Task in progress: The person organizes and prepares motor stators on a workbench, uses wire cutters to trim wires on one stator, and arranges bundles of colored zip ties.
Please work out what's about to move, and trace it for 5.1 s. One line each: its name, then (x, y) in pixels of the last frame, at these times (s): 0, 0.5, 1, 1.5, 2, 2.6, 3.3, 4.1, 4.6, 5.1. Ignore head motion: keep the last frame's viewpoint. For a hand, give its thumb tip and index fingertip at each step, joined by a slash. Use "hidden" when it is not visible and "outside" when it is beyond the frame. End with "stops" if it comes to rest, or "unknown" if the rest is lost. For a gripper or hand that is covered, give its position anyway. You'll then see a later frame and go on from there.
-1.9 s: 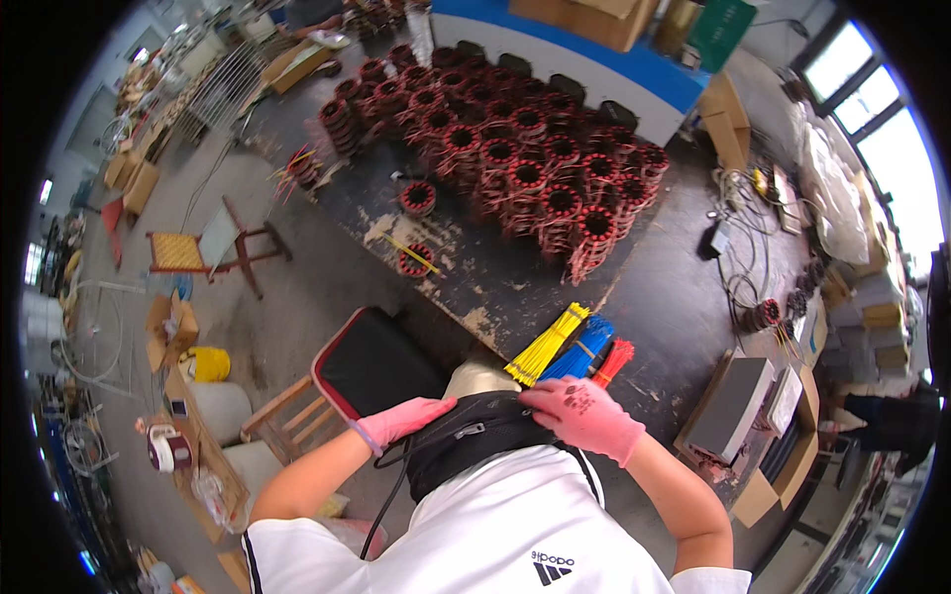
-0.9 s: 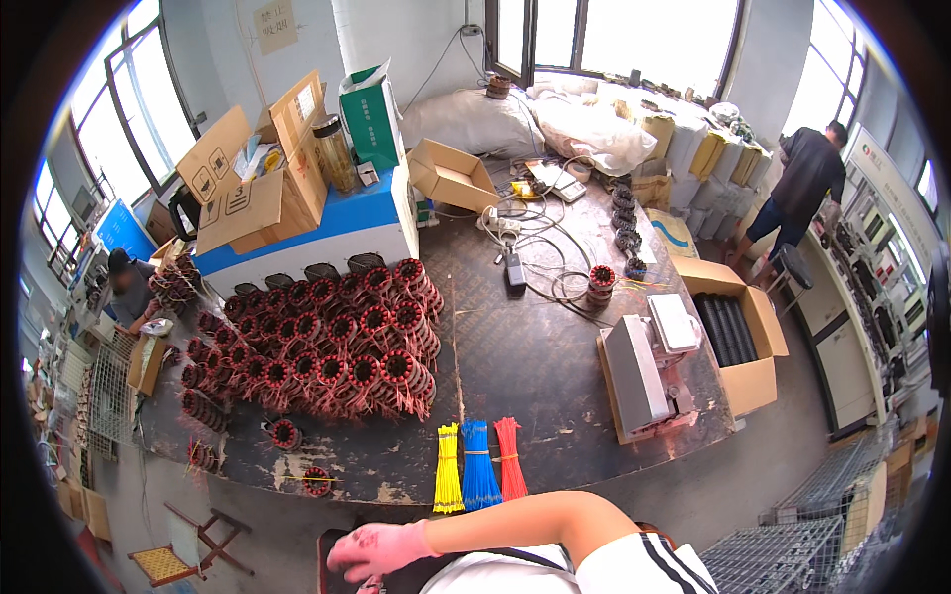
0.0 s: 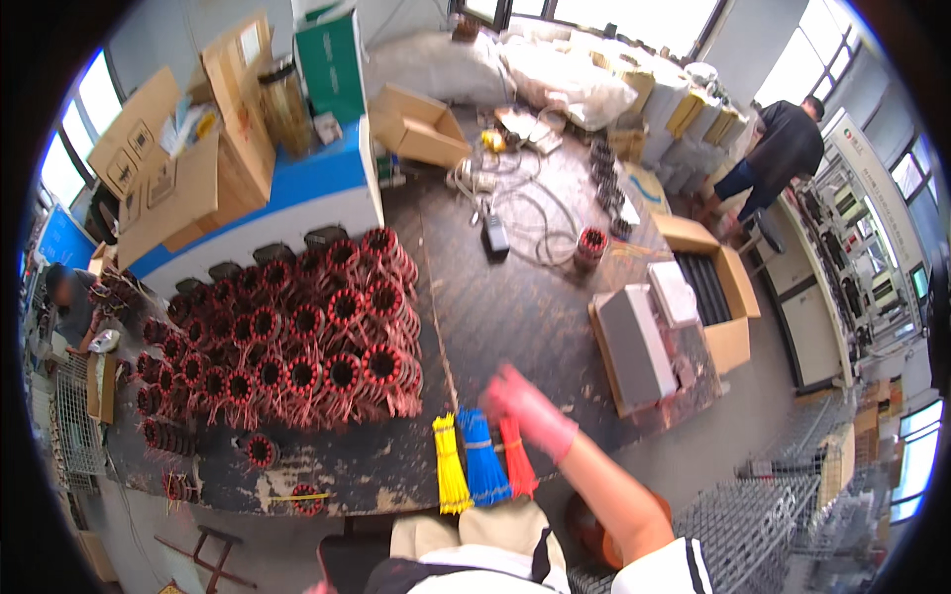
red-wound motor stator with yellow lead: (306, 499) (306, 499) (306, 499) (306, 499) (306, 499) (306, 499) (306, 499) (306, 499) (307, 490) (325, 483)
left hand: (325, 571)/(338, 581) (353, 510)/(355, 517) (321, 566)/(324, 566) (264, 542)/(264, 543) (325, 546)/(322, 543) (332, 531)/(345, 534) (318, 532)/(320, 526) (355, 541)/(355, 534) (318, 503)/(303, 474) (334, 499)/(315, 462)
right hand: (491, 384)/(493, 372) (379, 433)/(375, 428) (432, 474)/(426, 473) (432, 503)/(430, 517) (347, 554)/(355, 559) (351, 531)/(350, 530) (501, 489)/(508, 482) (473, 482)/(485, 479) (499, 458)/(518, 457) (590, 402)/(595, 402)

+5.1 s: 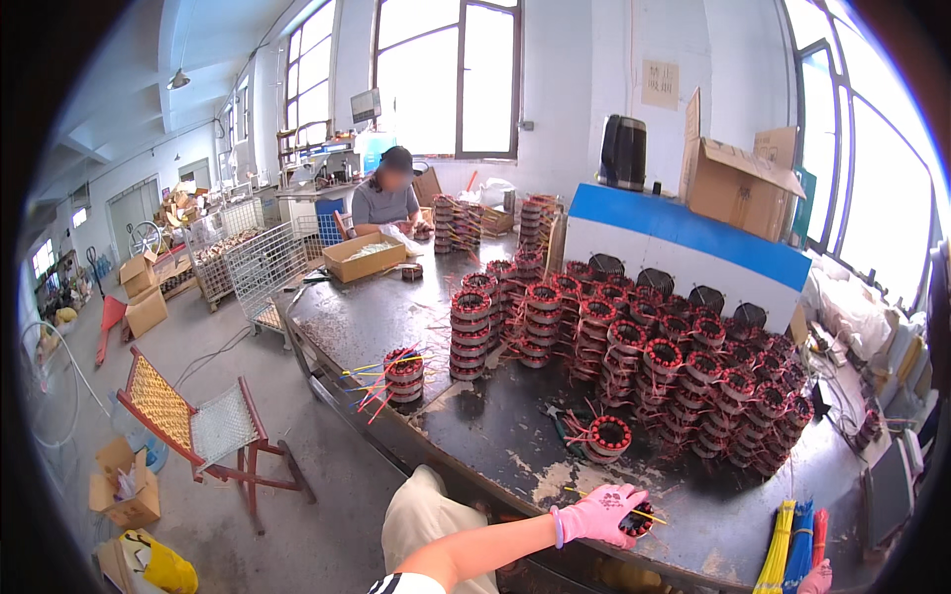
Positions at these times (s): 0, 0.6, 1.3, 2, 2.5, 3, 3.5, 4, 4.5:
red-wound motor stator with yellow lead: (635, 518) (627, 521) (656, 512) (656, 512) (656, 512) (658, 516) (660, 521) (650, 512) (646, 506)
single blue lead wire: hidden hidden (611, 500) (602, 522) (599, 522) (586, 511) (587, 517) stops
left hand: (628, 542)/(642, 490) (619, 546)/(639, 493) (627, 514)/(647, 502) (637, 523)/(645, 512) (634, 525)/(642, 514) (636, 534)/(641, 527) (636, 541)/(643, 532) stops
right hand: (816, 569)/(817, 573) (799, 589)/(799, 593) (670, 530)/(674, 520) (632, 537)/(629, 534) (634, 538)/(635, 531) (648, 543)/(651, 534) (654, 538)/(654, 531) (648, 536)/(644, 535) (642, 553)/(649, 541)

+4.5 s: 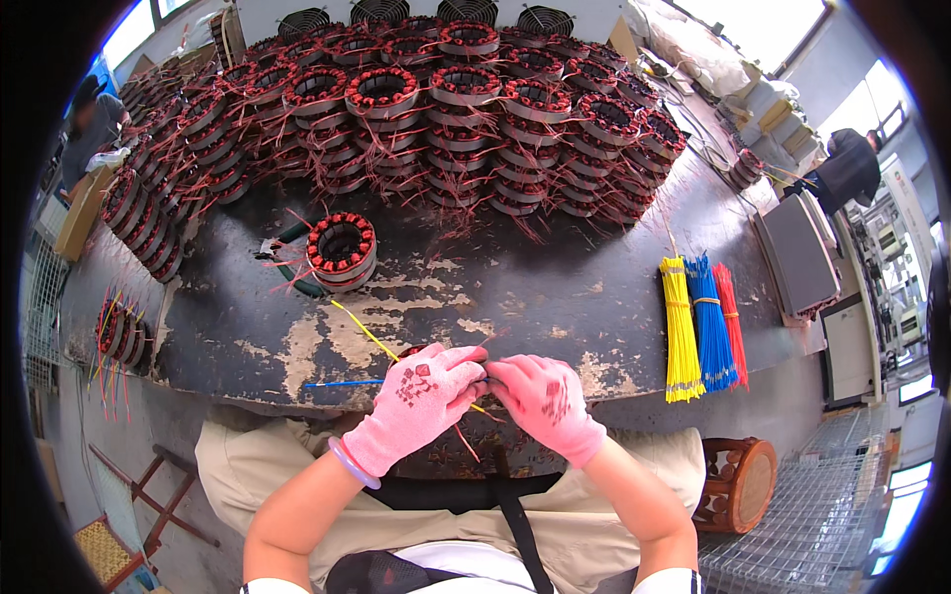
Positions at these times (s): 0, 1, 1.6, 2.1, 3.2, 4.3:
red-wound motor stator with yellow lead: (431, 377) (431, 378) (434, 379) (432, 383) (408, 375) (410, 380)
left hand: (475, 392)/(478, 372) (474, 394)/(477, 378) (473, 392)/(479, 381) (474, 401)/(478, 389) (456, 399)/(462, 386) (460, 396)/(462, 385)
right hand: (494, 388)/(494, 369) (493, 393)/(496, 374) (488, 382)/(492, 395) (503, 392)/(498, 405) (476, 399)/(483, 388) (489, 392)/(500, 380)

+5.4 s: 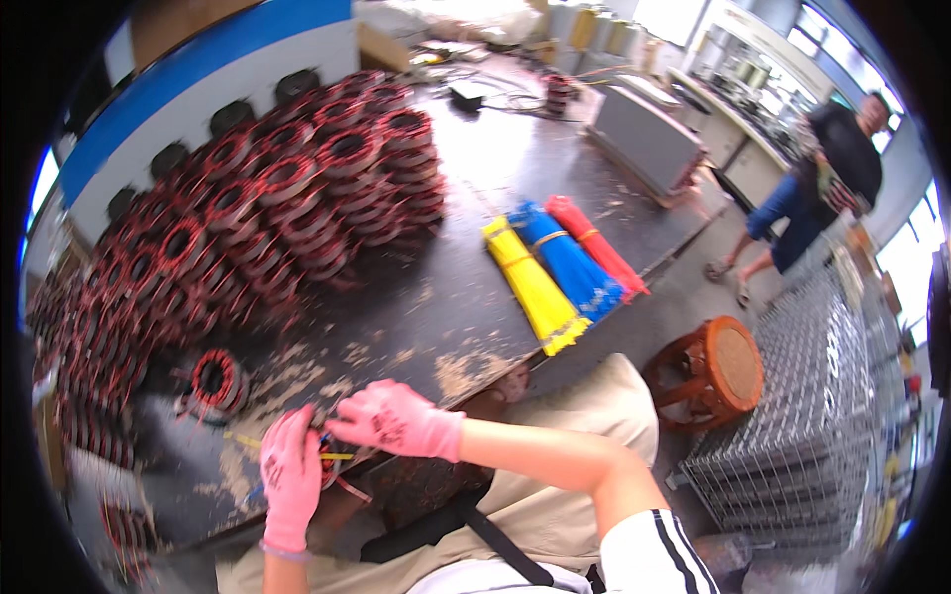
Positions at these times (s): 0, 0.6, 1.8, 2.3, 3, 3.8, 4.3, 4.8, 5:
single blue lead wire: (318, 440) (331, 437) (318, 445) (318, 445) (267, 468) (273, 461) stops
single red lead wire: hidden hidden (275, 480) (303, 467) stops
left hand: (309, 437)/(306, 411) (308, 436)/(310, 413) (312, 455)/(307, 438) (330, 427)/(324, 414) (351, 437)/(346, 426) (358, 440)/(356, 433) stops
right hand: (356, 432)/(335, 425) (641, 291)/(650, 292) (386, 414)/(386, 401) (357, 417)/(352, 408) (358, 415)/(353, 407) (375, 428)/(379, 434) (360, 418)/(362, 422) (383, 434)/(381, 431) (381, 425)/(384, 422)

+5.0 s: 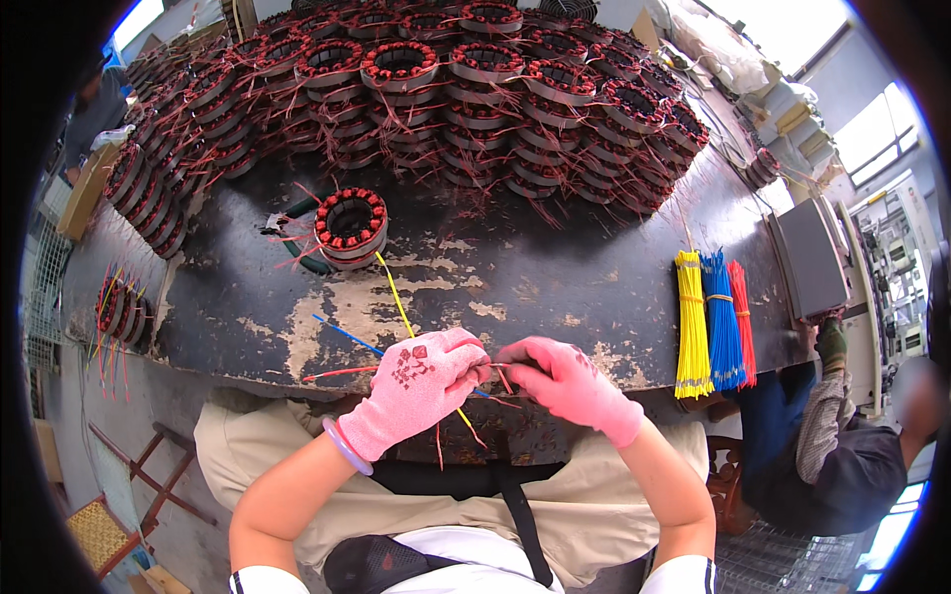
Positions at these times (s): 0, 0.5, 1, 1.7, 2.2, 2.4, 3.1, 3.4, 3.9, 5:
red-wound motor stator with yellow lead: (431, 379) (429, 380) (429, 381) (378, 378) (357, 379) (355, 378) (411, 366) (411, 367) (408, 368) (404, 373)
single blue lead wire: (377, 350) (378, 351) (379, 351) (322, 349) (298, 356) (297, 357) (354, 343) (354, 342) (358, 340) (424, 370)
single red lead wire: (386, 367) (386, 369) (386, 367) (342, 367) (326, 375) (325, 374) (368, 355) (372, 354) (369, 355) (417, 354)
left hand: (472, 373)/(478, 365) (477, 375)/(480, 366) (476, 378)/(480, 370) (409, 366)/(421, 359) (389, 372)/(396, 364) (387, 373)/(394, 366) (446, 355)/(449, 350) (447, 358)/(452, 350) (453, 362)/(458, 354) (403, 411)/(436, 325)
right hand: (505, 370)/(503, 366) (501, 380)/(512, 347) (508, 375)/(510, 363) (481, 385)/(467, 353) (417, 357)/(402, 303) (415, 298)/(413, 245) (493, 358)/(487, 320) (474, 357)/(469, 330) (482, 358)/(480, 345) (487, 356)/(466, 335)

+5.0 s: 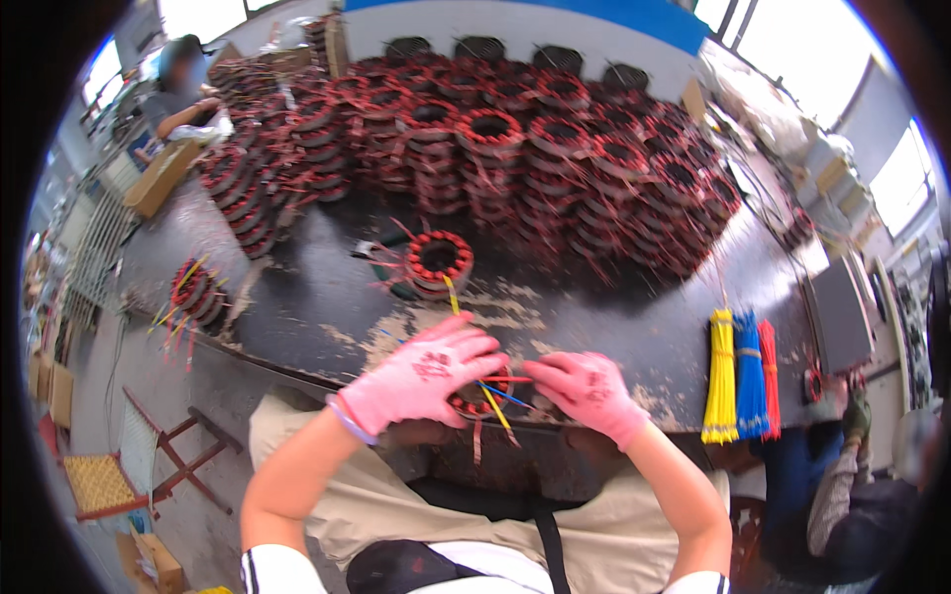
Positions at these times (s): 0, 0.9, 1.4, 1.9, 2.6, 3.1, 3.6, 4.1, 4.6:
red-wound motor stator with yellow lead: (474, 389) (480, 381) (483, 376) (483, 376) (472, 370) (469, 364) (470, 362) (470, 362) (480, 365)
single blue lead wire: (490, 389) (455, 395) (424, 400) (424, 400) (488, 371) (484, 362) (482, 361) (482, 361) (495, 357)
single red lead wire: (483, 379) (446, 406) (411, 431) (411, 431) (491, 363) (488, 356) stops
green-handled wire cutters: (382, 255) (390, 263) (436, 330) (566, 364) (584, 403) (554, 406) (555, 400) (557, 398) (578, 391)
left hand: (462, 426)/(504, 356) (522, 403)/(523, 359) (394, 355)/(405, 345) (539, 399)/(533, 409) (459, 410)/(499, 343) (454, 403)/(497, 341) (453, 401)/(496, 341) (453, 402)/(498, 342) (486, 405)/(485, 331)
right hand: (543, 388)/(527, 367) (380, 266)/(388, 248) (430, 301)/(407, 288) (532, 420)/(514, 376) (588, 429)/(561, 425) (561, 414)/(535, 434) (562, 409)/(537, 426) (565, 401)/(545, 426) (589, 402)/(559, 417)

